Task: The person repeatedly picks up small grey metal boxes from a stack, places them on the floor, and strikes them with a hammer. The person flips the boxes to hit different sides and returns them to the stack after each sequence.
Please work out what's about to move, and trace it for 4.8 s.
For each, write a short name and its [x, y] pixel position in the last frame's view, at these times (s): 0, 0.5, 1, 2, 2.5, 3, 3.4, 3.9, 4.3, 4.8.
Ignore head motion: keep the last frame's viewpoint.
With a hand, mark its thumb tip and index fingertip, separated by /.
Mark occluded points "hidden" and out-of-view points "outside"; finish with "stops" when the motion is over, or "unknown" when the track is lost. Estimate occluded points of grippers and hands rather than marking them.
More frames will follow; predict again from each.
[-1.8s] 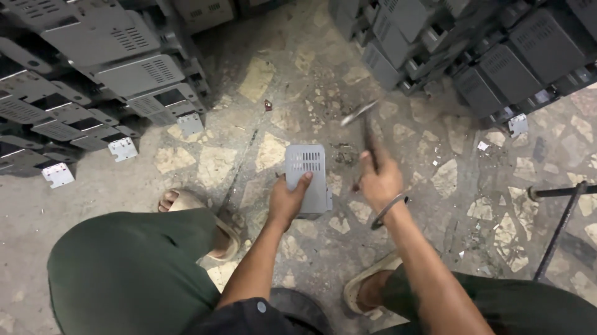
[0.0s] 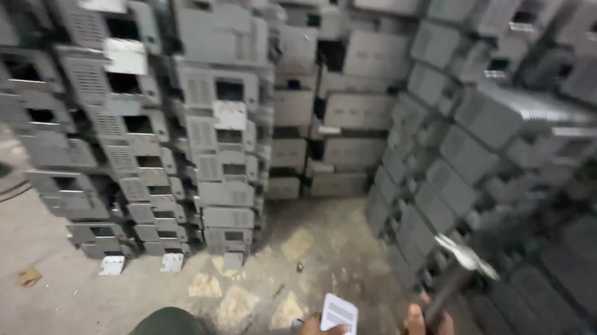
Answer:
grey vented metal box: [339, 317] [378, 120] outside outside outside outside outside outside outside hidden
hammer with dark handle: [452, 282] hidden hidden outside outside outside outside outside outside [414, 281]
left hand: [342, 330]/[337, 318] [340, 194]/[332, 168] outside outside outside outside outside outside outside [414, 98]/[397, 96]

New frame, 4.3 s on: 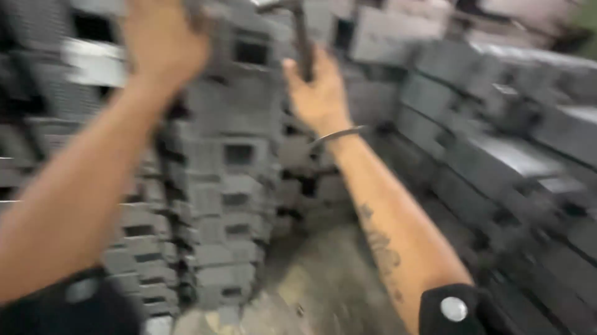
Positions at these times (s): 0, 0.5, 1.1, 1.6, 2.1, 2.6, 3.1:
hammer with dark handle: [300, 35] outside outside outside outside outside outside
grey vented metal box: [508, 177] [508, 177] [516, 183] [447, 300] outside outside outside
left hand: [205, 19]/[171, 3] [417, 167]/[395, 161] [491, 157]/[457, 170] [474, 206]/[461, 203] outside outside outside
right hand: [291, 72]/[296, 46] outside outside outside outside outside outside

